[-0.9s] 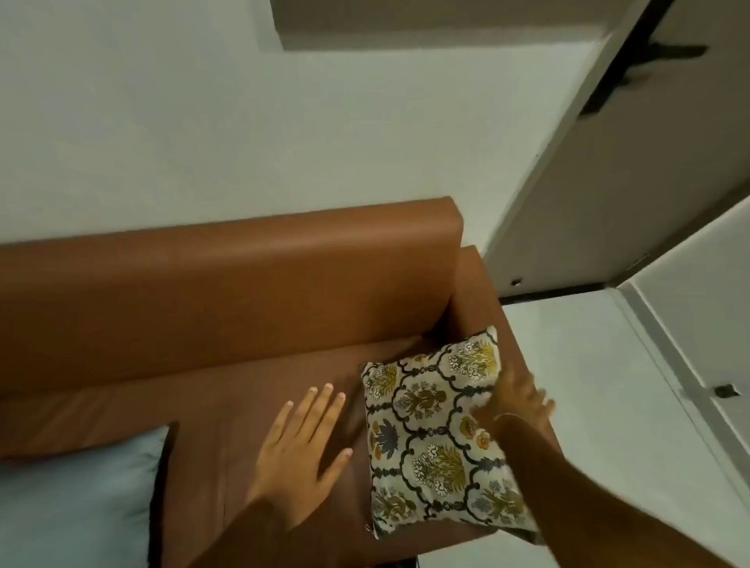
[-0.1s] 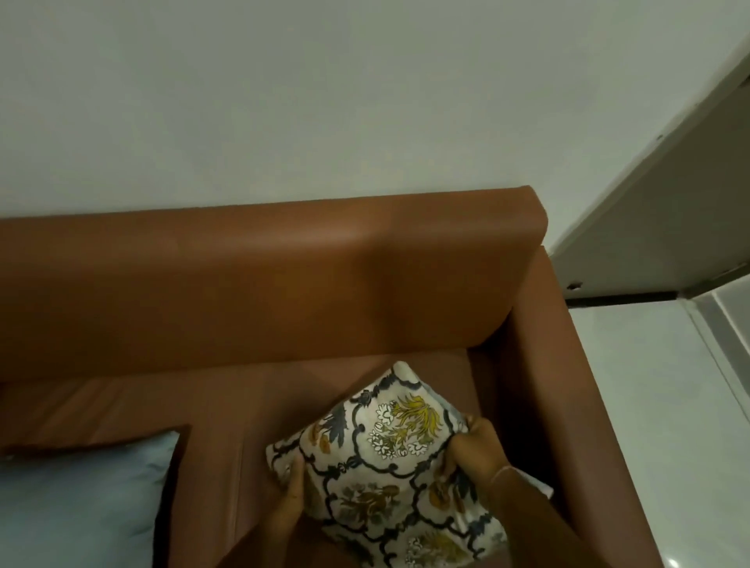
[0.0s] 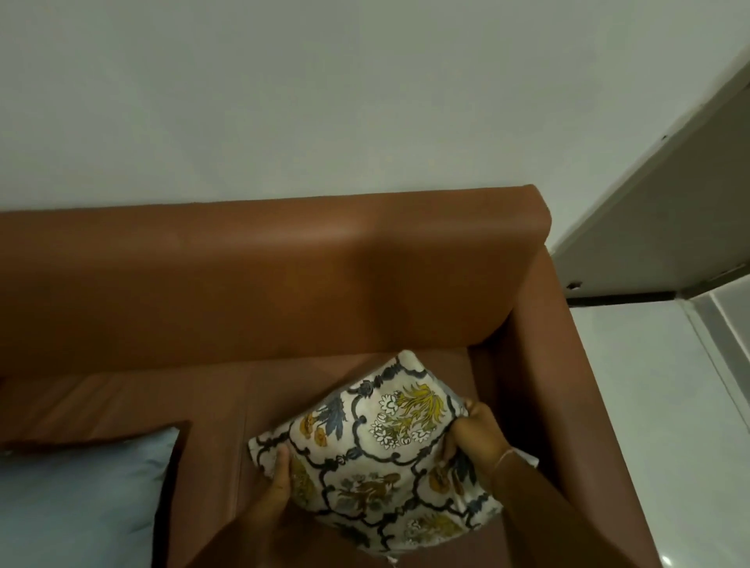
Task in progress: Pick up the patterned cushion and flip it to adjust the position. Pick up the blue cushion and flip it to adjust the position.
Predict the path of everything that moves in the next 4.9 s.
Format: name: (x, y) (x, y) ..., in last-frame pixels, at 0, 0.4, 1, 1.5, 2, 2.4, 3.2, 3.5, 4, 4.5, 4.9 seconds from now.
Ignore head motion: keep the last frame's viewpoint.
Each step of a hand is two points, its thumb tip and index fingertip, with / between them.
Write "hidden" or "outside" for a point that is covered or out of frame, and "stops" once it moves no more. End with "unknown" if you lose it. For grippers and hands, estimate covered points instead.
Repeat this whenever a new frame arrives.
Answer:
floral patterned cushion: (381, 459) (376, 388) (382, 347) (372, 351) (387, 348) stops
blue cushion with patterned side: (80, 506) (80, 506) (80, 506) (80, 506) (80, 506) (80, 506) (31, 486) (99, 394) (109, 371) (115, 371) (96, 375)
left hand: (284, 429)/(294, 454) (284, 373)/(283, 371) (307, 315)/(301, 318) (305, 388)/(276, 336) (174, 460)/(134, 396) (35, 509)/outside outside outside (15, 391)/(19, 362) (30, 383)/(22, 356) (11, 389)/outside
right hand: (456, 450)/(430, 431) (454, 371)/(456, 349) (444, 339)/(468, 309) (396, 367)/(415, 320) (235, 433)/(250, 383) (136, 470)/(142, 462) (130, 437)/(163, 424) (185, 398)/(173, 387) (146, 383)/(173, 365) (153, 372)/(182, 363) (118, 375)/(182, 371)

